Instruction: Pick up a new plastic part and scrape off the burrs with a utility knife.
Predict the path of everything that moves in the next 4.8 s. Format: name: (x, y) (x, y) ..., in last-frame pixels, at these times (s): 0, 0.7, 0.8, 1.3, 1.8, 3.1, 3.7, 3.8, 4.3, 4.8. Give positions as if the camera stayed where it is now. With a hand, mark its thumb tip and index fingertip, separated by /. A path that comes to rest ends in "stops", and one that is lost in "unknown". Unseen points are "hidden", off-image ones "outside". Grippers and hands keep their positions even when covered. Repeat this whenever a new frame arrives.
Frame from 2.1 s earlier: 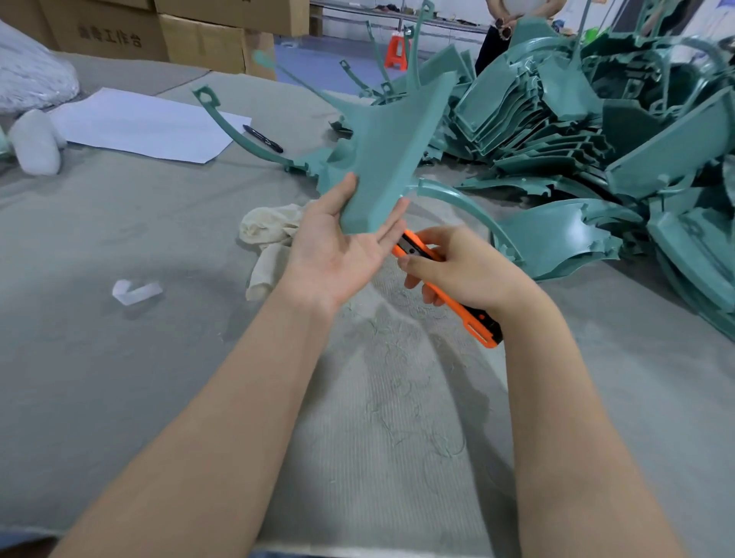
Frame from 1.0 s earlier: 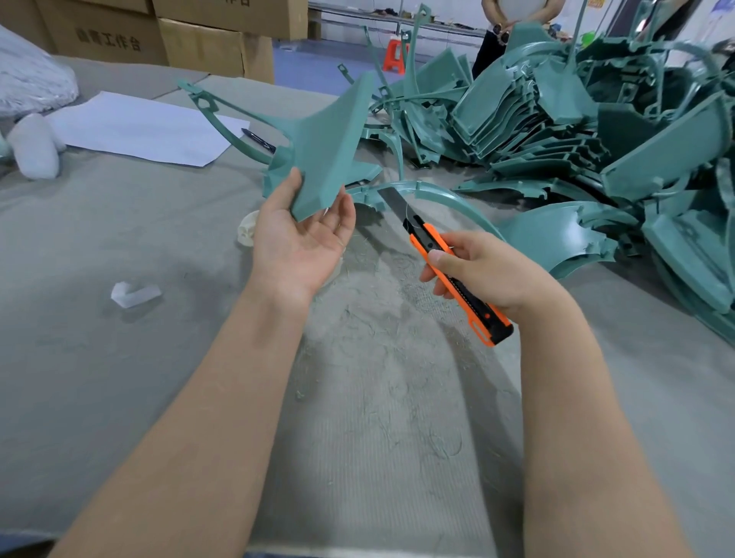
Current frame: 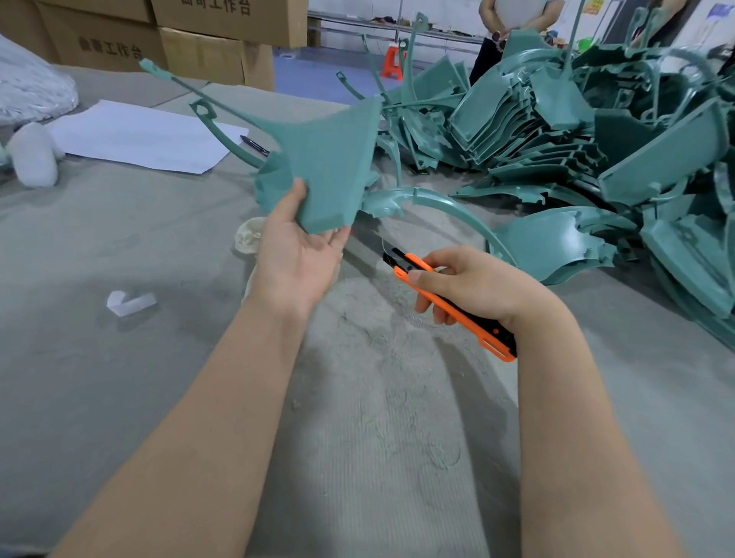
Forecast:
green plastic part with curved arm: (326, 161) (384, 179) (407, 193) (440, 239) (427, 250) (296, 136) (413, 220) (408, 211) (352, 191) (338, 189)
orange utility knife: (436, 291) (421, 251) (420, 266) (413, 258) (394, 270) (304, 191) (407, 238) (439, 237) (446, 232) (406, 243)
left hand: (312, 183)/(322, 171) (367, 200)/(388, 199) (384, 205)/(409, 206) (415, 236)/(428, 236) (399, 244)/(412, 245) (285, 165)/(326, 149) (386, 216)/(402, 213) (381, 211)/(396, 202) (334, 191)/(338, 190) (326, 196)/(336, 192)
right hand: (410, 270)/(410, 280) (418, 219)/(419, 238) (415, 226)/(417, 242) (443, 228)/(429, 222) (481, 216)/(467, 245) (449, 260)/(440, 254) (411, 229)/(397, 220) (437, 221)/(425, 216) (441, 198)/(445, 247) (401, 205)/(408, 258)

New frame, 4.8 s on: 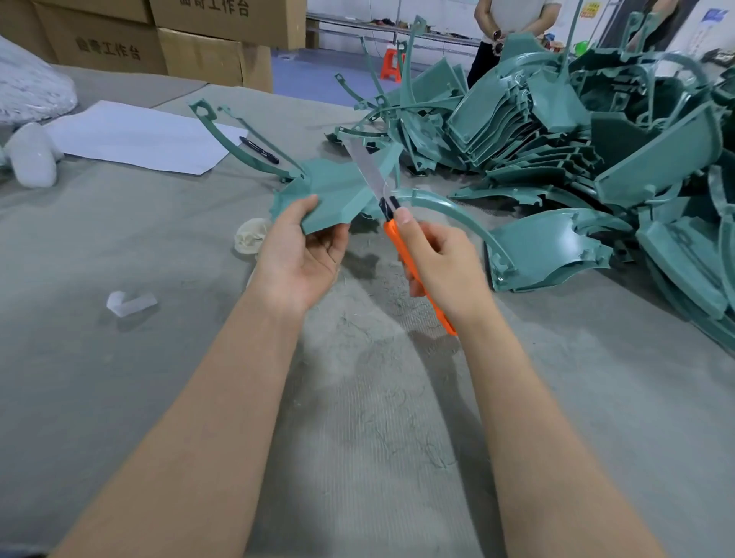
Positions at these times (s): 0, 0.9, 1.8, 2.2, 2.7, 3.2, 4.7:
green plastic part with curved arm: (336, 190) (345, 196) (349, 186) (354, 193) (345, 197) (355, 194) (343, 190)
orange utility knife: (404, 244) (446, 232) (467, 248) (461, 228) (463, 235) (455, 248) (461, 225)
left hand: (325, 197)/(335, 193) (336, 201)/(345, 202) (335, 195)/(343, 195) (337, 206)/(351, 201) (337, 199)/(339, 195) (341, 201)/(346, 199) (332, 192)/(336, 191)
right hand: (399, 206)/(407, 258) (406, 209)/(394, 235) (433, 223)/(461, 254) (445, 194)/(449, 240) (432, 202)/(430, 236) (436, 212)/(434, 247) (444, 217)/(441, 222)

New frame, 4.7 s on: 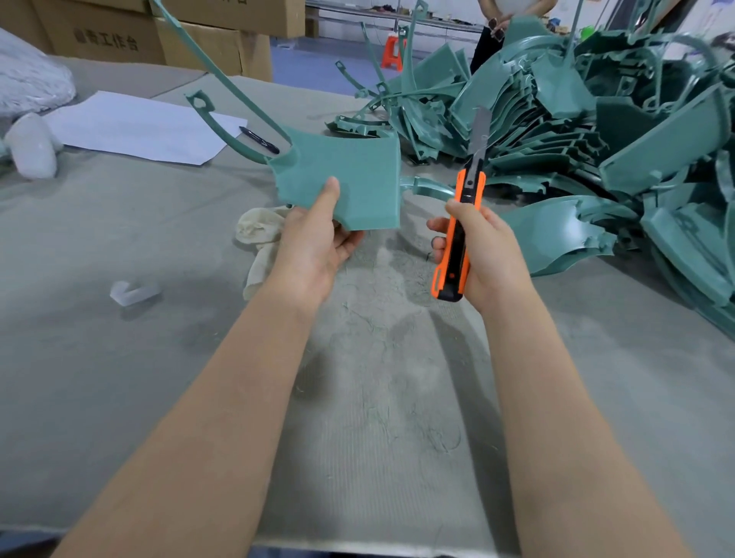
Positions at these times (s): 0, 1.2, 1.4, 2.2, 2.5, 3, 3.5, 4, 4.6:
green plastic part with curved arm: (345, 178) (394, 215) (339, 121) (375, 131) (388, 164) (353, 170) (348, 175) (336, 171) (337, 169)
orange utility knife: (464, 213) (481, 201) (460, 221) (459, 227) (436, 240) (472, 204) (446, 209) (460, 221) (467, 234)
left hand: (333, 180)/(337, 179) (360, 214)/(368, 205) (332, 165)/(341, 155) (346, 168)/(352, 159) (352, 181)/(362, 168) (332, 195)/(330, 178) (329, 201)/(331, 189) (315, 197)/(315, 185) (315, 192)/(313, 183)
right hand: (446, 205)/(444, 209) (449, 208)/(449, 213) (434, 204)/(431, 217) (439, 206)/(433, 223) (419, 201)/(409, 209) (469, 176)/(454, 219) (451, 184)/(440, 223) (463, 190)/(454, 215) (466, 199)/(458, 232)

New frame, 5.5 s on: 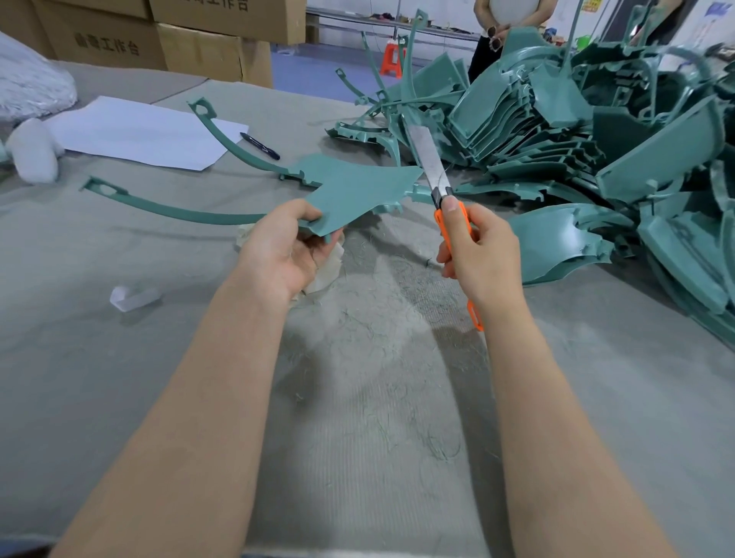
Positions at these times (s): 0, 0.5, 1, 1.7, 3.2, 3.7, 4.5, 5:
green plastic part with curved arm: (354, 192) (354, 194) (353, 197) (340, 188) (359, 172) (347, 176) (361, 181) (350, 179)
orange utility knife: (450, 230) (451, 230) (445, 233) (430, 232) (383, 250) (433, 216) (398, 239) (425, 223)
left hand: (322, 216)/(330, 209) (322, 218)/(332, 214) (322, 220)/(333, 213) (317, 213)/(323, 203) (335, 202)/(352, 191) (334, 204)/(345, 189) (339, 210)/(353, 195) (334, 209)/(349, 191)
right hand: (449, 195)/(438, 228) (451, 193)/(439, 233) (444, 197)/(441, 243) (424, 199)/(415, 238) (372, 224)/(373, 257) (430, 190)/(420, 229) (392, 213)/(391, 248) (420, 197)/(412, 230)

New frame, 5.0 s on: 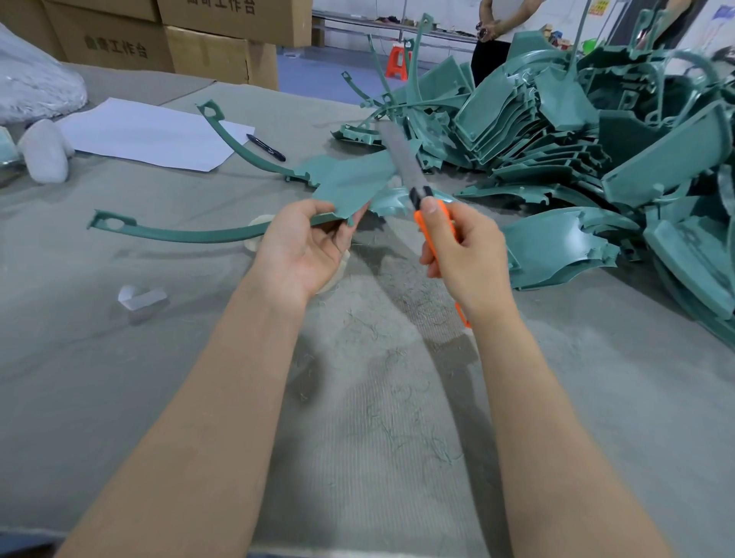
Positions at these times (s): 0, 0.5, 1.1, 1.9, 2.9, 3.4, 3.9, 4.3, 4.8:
green plastic part with curved arm: (356, 181) (364, 187) (361, 180) (350, 163) (320, 136) (349, 148) (333, 142) (347, 170) (356, 184)
orange utility knife: (430, 225) (431, 228) (410, 242) (385, 246) (440, 240) (452, 244) (406, 258) (462, 234) (448, 219)
left hand: (340, 210)/(355, 192) (344, 216)/(366, 198) (340, 210)/(358, 194) (336, 202)/(351, 182) (326, 180)/(325, 164) (350, 189)/(346, 165) (336, 183)/(341, 169) (347, 202)/(350, 186) (345, 210)/(354, 195)
right hand: (425, 199)/(417, 232) (426, 202)/(424, 237) (404, 214)/(405, 249) (377, 209)/(371, 251) (414, 241)/(410, 244) (426, 203)/(408, 199) (371, 233)/(373, 238) (432, 203)/(436, 217) (438, 192)/(457, 245)

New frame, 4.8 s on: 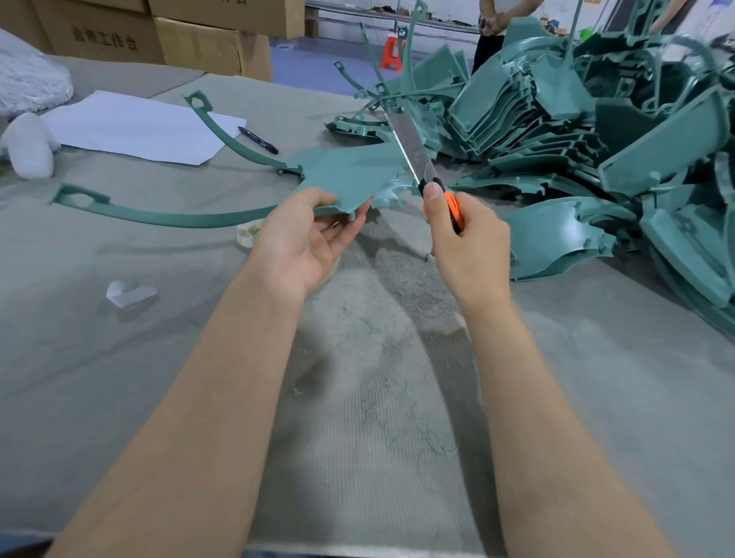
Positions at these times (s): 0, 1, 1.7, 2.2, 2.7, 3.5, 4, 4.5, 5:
green plastic part with curved arm: (348, 175) (353, 149) (375, 159) (349, 152) (347, 145) (341, 146) (373, 181) (336, 160) (358, 178)
orange utility knife: (442, 209) (381, 246) (456, 203) (502, 208) (412, 225) (460, 211) (498, 218) (417, 235) (442, 219)
left hand: (337, 202)/(346, 187) (336, 187)/(355, 173) (361, 193)/(367, 174) (337, 186)/(335, 167) (345, 183)/(351, 163) (338, 184)/(341, 160) (353, 198)/(365, 186) (370, 172)/(380, 175) (355, 192)/(367, 189)
right hand: (432, 182)/(451, 236) (361, 222)/(378, 270) (422, 192)/(419, 208) (462, 203)/(463, 210) (372, 210)/(377, 219) (422, 188)/(421, 185) (467, 199)/(473, 201) (383, 202)/(400, 212) (440, 166)/(435, 230)

